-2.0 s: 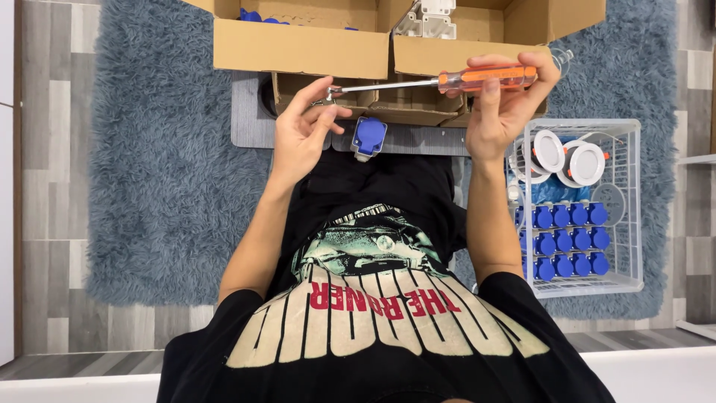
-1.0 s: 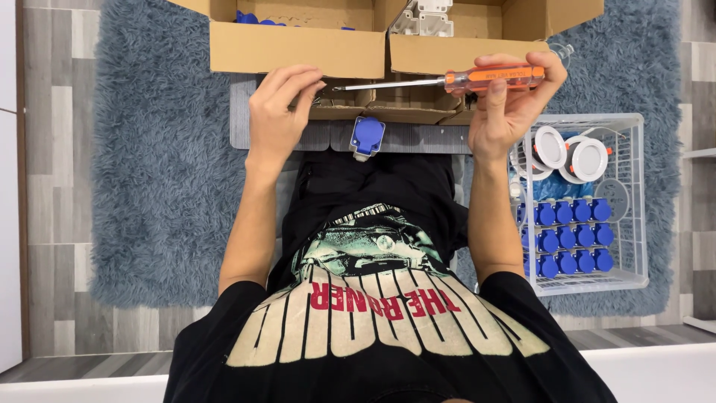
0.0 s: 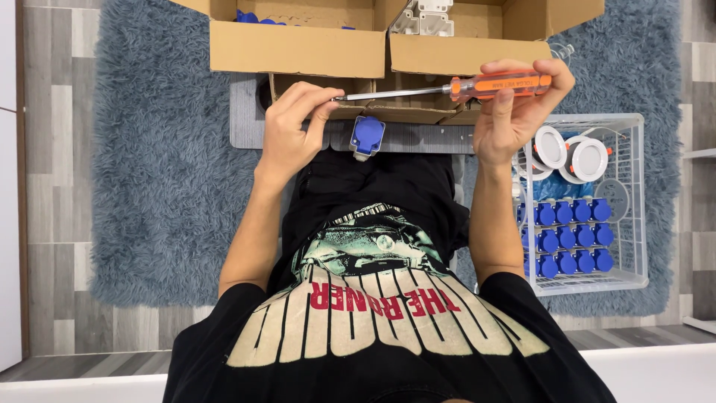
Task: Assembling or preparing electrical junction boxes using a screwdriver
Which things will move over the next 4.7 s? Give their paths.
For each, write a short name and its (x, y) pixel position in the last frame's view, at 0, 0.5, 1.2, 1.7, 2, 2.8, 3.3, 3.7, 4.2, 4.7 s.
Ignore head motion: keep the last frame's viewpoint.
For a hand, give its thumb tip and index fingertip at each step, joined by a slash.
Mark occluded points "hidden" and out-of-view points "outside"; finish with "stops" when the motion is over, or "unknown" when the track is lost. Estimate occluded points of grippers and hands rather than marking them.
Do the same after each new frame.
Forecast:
orange-handled screwdriver: (455, 90) (456, 100) (457, 100) (429, 86) (421, 94) (412, 123) (416, 126) (411, 137) (410, 127) (407, 130)
small metal screw: (339, 98) (350, 114) (387, 128) (385, 120) (384, 129) (374, 139) (377, 146) stops
left hand: (333, 104)/(339, 93) (345, 122)/(348, 112) (377, 160)/(372, 124) (371, 152)/(372, 124) (363, 153)/(371, 126) (361, 155)/(375, 127) (378, 153)/(378, 128) stops
right hand: (506, 84)/(541, 68) (497, 102)/(542, 69) (489, 87)/(535, 60) (444, 74)/(480, 28) (437, 91)/(459, 36) (430, 126)/(423, 82) (393, 122)/(414, 84) (430, 141)/(415, 100) (393, 125)/(407, 86) (409, 133)/(409, 99)

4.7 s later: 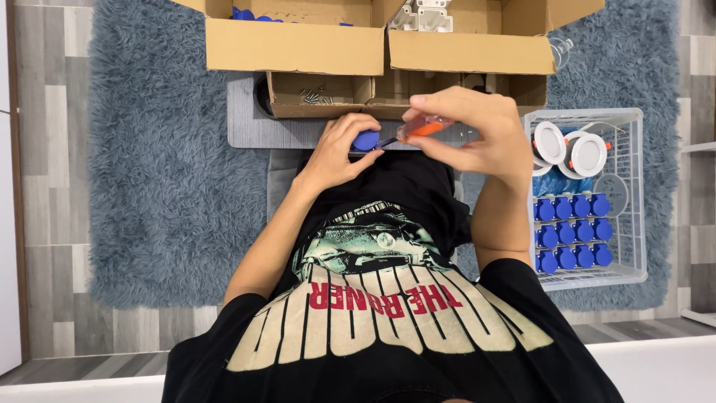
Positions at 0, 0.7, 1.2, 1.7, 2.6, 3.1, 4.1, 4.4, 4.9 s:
orange-handled screwdriver: (408, 132) (407, 138) (408, 128) (409, 125) (414, 136) (411, 91) (429, 91) (434, 91) (437, 91)
left hand: (380, 153)/(379, 128) (379, 155)/(380, 128) (371, 155)/(377, 127) (369, 154)/(377, 126) (372, 154)/(378, 128) (374, 148)/(375, 126) (335, 98)/(328, 75) (329, 98)/(331, 82) (329, 98)/(328, 84)
right hand: (411, 136)/(410, 101) (421, 144)/(409, 108) (390, 129)/(408, 86) (396, 131)/(422, 89) (411, 135)/(439, 92) (432, 91)/(466, 72) (465, 92)/(501, 75) (472, 92)/(506, 76) (475, 91)/(512, 73)

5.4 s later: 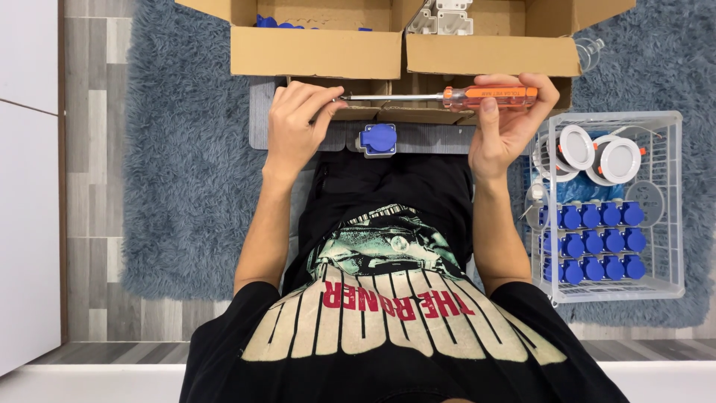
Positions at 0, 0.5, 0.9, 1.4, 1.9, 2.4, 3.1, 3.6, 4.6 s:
orange-handled screwdriver: (447, 97) (444, 104) (447, 111) (448, 116) (425, 122) (390, 137) (352, 120) (373, 129) (374, 129)
small metal screw: (341, 97) (345, 107) (343, 115) (341, 117) (339, 132) hidden hidden hidden hidden
left hand: (342, 103)/(340, 92) (347, 111)/(346, 99) (343, 117)/(344, 110) (347, 121)/(344, 110) (371, 139)/(368, 105) (384, 152)/(397, 131) (366, 131)/(342, 98) (390, 146)/(384, 107) (370, 124)/(383, 103)
right hand: (486, 95)/(521, 79) (480, 106)/(522, 86) (492, 113)/(535, 90) (493, 120)/(540, 97) (454, 120)/(499, 86) (405, 156)/(431, 102) (372, 163)/(379, 143) (371, 158)/(378, 141) (374, 155)/(379, 141)

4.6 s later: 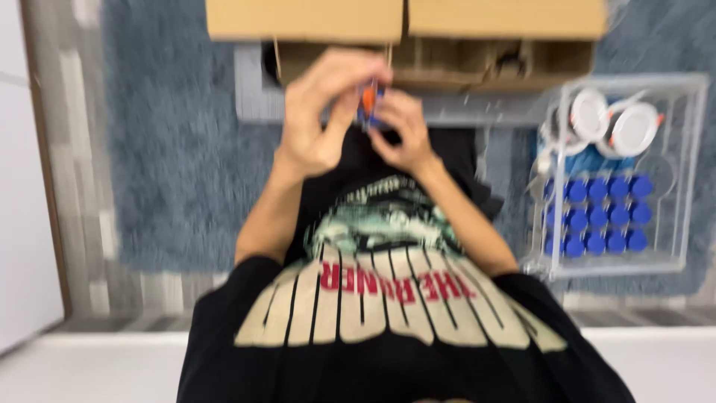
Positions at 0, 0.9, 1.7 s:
left hand: (365, 94)/(379, 70) (386, 110)/(378, 65) (382, 108)/(388, 64)

